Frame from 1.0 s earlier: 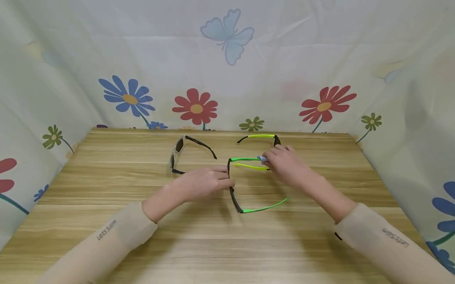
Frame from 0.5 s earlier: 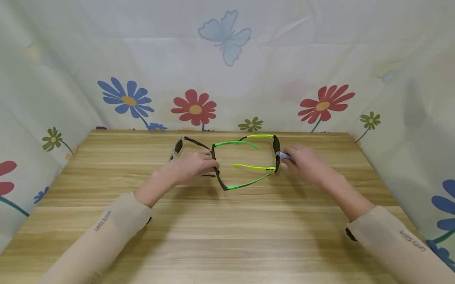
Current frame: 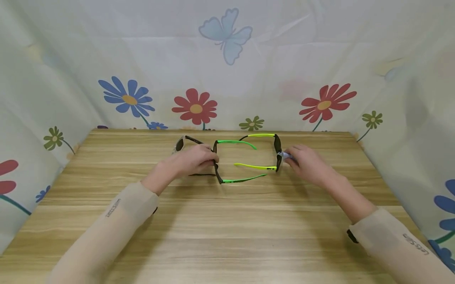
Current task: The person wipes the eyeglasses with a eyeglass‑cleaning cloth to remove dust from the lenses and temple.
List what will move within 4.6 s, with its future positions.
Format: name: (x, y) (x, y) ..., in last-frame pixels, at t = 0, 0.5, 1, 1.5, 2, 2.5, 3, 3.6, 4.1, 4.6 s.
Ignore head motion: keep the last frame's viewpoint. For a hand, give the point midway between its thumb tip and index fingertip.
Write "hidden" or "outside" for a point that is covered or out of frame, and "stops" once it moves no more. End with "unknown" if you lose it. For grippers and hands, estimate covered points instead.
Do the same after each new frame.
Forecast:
light blue cleaning cloth: (286, 155) (289, 156) (290, 159) (292, 160) (293, 160) (293, 160) (295, 161) (297, 161) (301, 159) (299, 157)
left hand: (220, 164) (219, 159) (219, 152) (233, 154) (253, 163) (267, 169) (274, 171) (275, 166) (274, 162) (275, 159)
right hand: (287, 159) (289, 156) (290, 160) (292, 161) (292, 160) (293, 161) (296, 162) (297, 161) (302, 159) (300, 158)

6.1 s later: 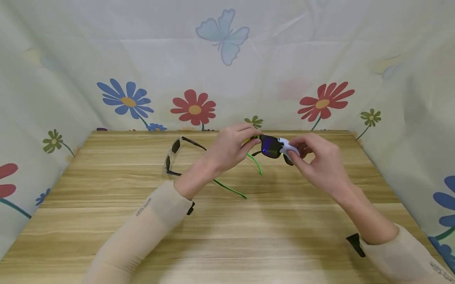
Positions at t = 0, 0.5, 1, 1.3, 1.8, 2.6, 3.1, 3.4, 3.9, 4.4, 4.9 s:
sunglasses with neon yellow temples: (276, 148) (269, 153) (263, 148) (262, 153) (252, 155) (253, 157) stops
light blue cleaning cloth: (287, 147) (280, 153) (276, 155) (272, 154) (258, 159) (260, 156) (254, 158) (260, 153) (257, 159) (252, 157) (260, 152)
left hand: (264, 140) (256, 144) (249, 140) (251, 147) (251, 154) (243, 152) (248, 155) (244, 153) (243, 153) (248, 157) (243, 155)
right hand: (291, 150) (283, 155) (279, 156) (275, 157) (259, 163) (260, 161) (255, 160) (261, 157) (257, 162) (254, 161) (261, 156)

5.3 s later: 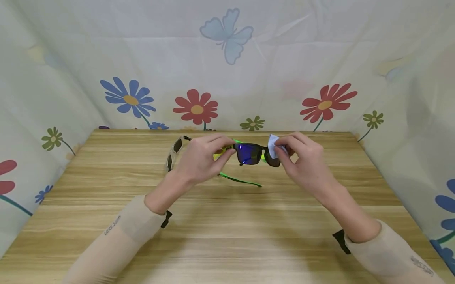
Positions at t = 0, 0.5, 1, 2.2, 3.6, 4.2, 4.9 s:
sunglasses with neon yellow temples: (259, 154) (256, 149) (255, 147) (256, 148) (257, 150) (255, 155) (256, 164)
light blue cleaning cloth: (275, 146) (275, 148) (277, 149) (278, 146) (277, 150) (277, 149) (271, 168)
right hand: (277, 150) (277, 152) (279, 153) (280, 147) (278, 152) (280, 148) (267, 164)

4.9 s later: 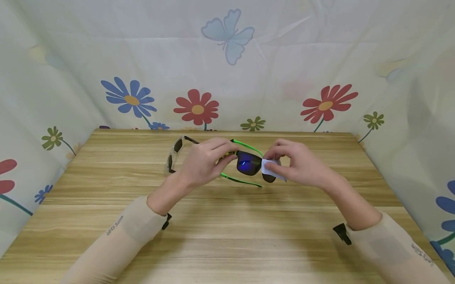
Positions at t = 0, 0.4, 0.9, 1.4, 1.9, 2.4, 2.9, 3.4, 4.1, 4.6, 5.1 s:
sunglasses with neon yellow temples: (257, 165) (257, 166) (256, 160) (256, 161) (258, 160) stops
light blue cleaning cloth: (272, 169) (272, 172) (268, 173) (264, 170) (261, 168) (260, 162) (263, 157) (265, 155) (267, 161) (264, 163) (268, 162)

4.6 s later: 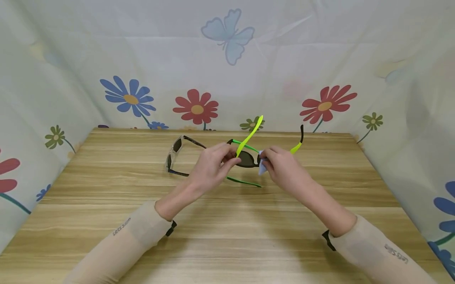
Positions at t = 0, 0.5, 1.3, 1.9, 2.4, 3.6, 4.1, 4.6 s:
light blue cleaning cloth: (262, 163) (266, 162) (267, 165) (266, 164) (250, 166) (250, 166) (246, 170) (249, 169)
left hand: (244, 158) (243, 157) (244, 161) (242, 160) (246, 161) (247, 164) stops
right hand: (265, 160) (269, 161) (270, 165) (268, 161) (253, 165) stops

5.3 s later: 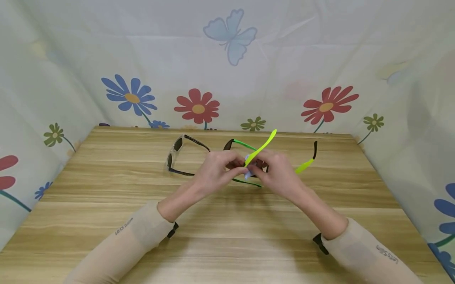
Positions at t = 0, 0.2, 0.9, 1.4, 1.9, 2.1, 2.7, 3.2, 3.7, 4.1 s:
sunglasses with neon yellow temples: (264, 163) (264, 163) (251, 158) (243, 160) (236, 168) stops
light blue cleaning cloth: (248, 170) (250, 169) (252, 164) (260, 169) (259, 182) (255, 184) (249, 188) stops
left hand: (250, 168) (250, 168) (241, 160) (231, 150) (228, 145) (228, 144) (227, 145) (227, 145) (234, 165) (235, 170)
right hand: (250, 166) (252, 164) (258, 164) (266, 167) (265, 181) (262, 184) (258, 186) stops

